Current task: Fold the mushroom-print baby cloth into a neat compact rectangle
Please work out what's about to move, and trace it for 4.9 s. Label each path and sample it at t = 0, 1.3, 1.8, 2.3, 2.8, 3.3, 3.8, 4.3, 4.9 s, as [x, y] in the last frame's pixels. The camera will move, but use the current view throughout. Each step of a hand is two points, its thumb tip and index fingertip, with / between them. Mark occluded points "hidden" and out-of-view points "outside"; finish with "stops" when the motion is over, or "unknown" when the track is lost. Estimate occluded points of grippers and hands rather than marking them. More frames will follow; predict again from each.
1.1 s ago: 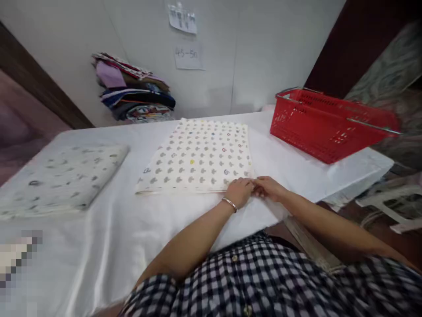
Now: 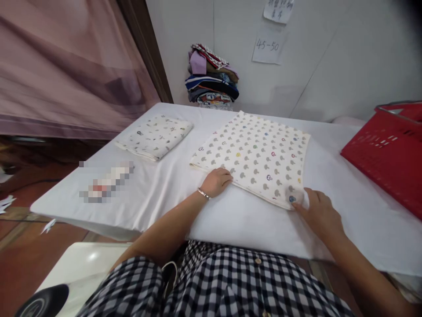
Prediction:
left hand: [232, 181]/[233, 181] [234, 180]/[234, 182] [234, 179]/[233, 182] [234, 179]/[233, 180] [234, 180]/[235, 177] [260, 194]/[259, 194] [260, 199]/[257, 201] stops
right hand: [298, 201]/[303, 191] [287, 210]/[283, 204] [290, 208]/[285, 204] [282, 205]/[280, 201] [273, 196]/[268, 194] [273, 194]/[269, 195] [276, 195]/[271, 193] [275, 203]/[269, 197] [269, 176]/[265, 168]

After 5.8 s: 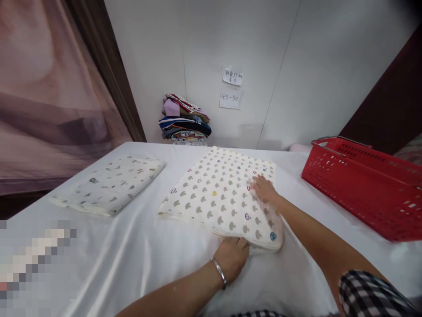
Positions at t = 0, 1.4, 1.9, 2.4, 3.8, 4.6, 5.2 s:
right hand: [252, 184]/[251, 178] [242, 162]/[244, 159] [247, 164]/[251, 160] [256, 168]/[258, 169] [269, 251]/[258, 239] [262, 255]/[253, 245] [259, 242]/[258, 244]

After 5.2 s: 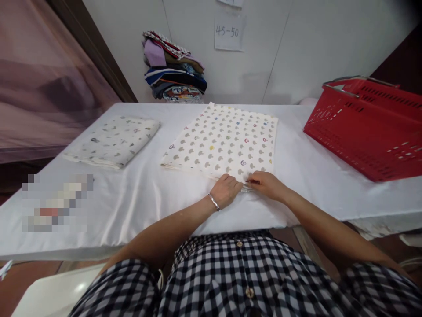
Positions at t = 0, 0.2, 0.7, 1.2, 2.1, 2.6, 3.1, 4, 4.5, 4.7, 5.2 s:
left hand: [239, 186]/[237, 189] [240, 188]/[238, 190] [240, 188]/[238, 190] [239, 186]/[240, 188] [217, 176]/[217, 178] [219, 182]/[220, 181] [221, 183]/[221, 183] [163, 166]/[166, 161] [149, 167]/[154, 160] [150, 171]/[158, 166] [153, 167]/[160, 165]
right hand: [248, 184]/[248, 186] [247, 184]/[248, 187] [250, 185]/[250, 190] [248, 193]/[250, 192] [247, 191]/[244, 189] [246, 191]/[241, 187] [244, 192]/[239, 189] [241, 191]/[238, 186] [242, 193]/[238, 190] [241, 194]/[237, 191] [251, 196]/[241, 190]

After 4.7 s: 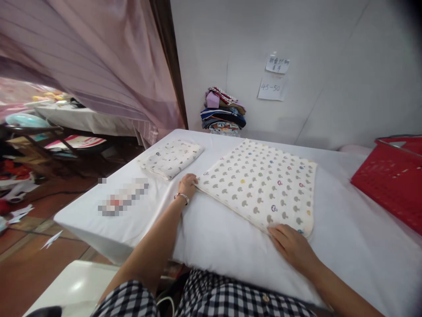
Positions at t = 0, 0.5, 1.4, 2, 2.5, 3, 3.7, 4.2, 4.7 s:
white mushroom-print baby cloth: [264, 180] [258, 180] [261, 180] [264, 182] [263, 184] [260, 183] [253, 177] stops
left hand: [191, 187]/[198, 184] [193, 183]/[198, 183] [191, 185]/[196, 183] [218, 178]/[215, 170] [234, 164]/[230, 157] [230, 162]/[226, 157] [246, 189]/[244, 179] [258, 238]/[264, 214] [254, 236]/[265, 215]
right hand: [275, 237]/[269, 232] [287, 244]/[275, 232] [290, 260]/[280, 239] [292, 258]/[282, 242] unknown

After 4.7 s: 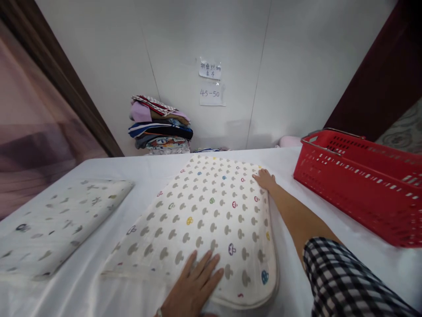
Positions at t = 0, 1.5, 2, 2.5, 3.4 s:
white mushroom-print baby cloth: [208, 214] [214, 222] [212, 221] [206, 223] [209, 215]
left hand: outside/[225, 274] [123, 283]/[127, 257] [108, 281]/[128, 259] [209, 316]/[214, 277] [256, 294]/[253, 288]
right hand: [253, 174]/[256, 173] outside/[248, 306] [268, 303]/[249, 292] [269, 294]/[251, 288] [273, 255]/[263, 250]

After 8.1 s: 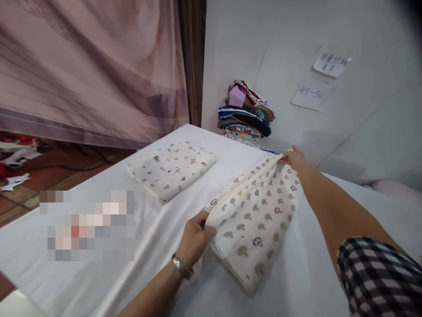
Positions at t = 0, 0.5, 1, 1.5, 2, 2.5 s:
left hand: [213, 232]/[215, 227] [206, 223]/[209, 217] [208, 211]/[207, 214] [203, 217]/[203, 218] [202, 218]/[203, 220] [208, 214]/[207, 208]
right hand: [281, 153]/[292, 146] [270, 153]/[277, 148] [264, 164]/[264, 157] [254, 178]/[245, 174] [252, 175]/[246, 174] [244, 179]/[236, 174]

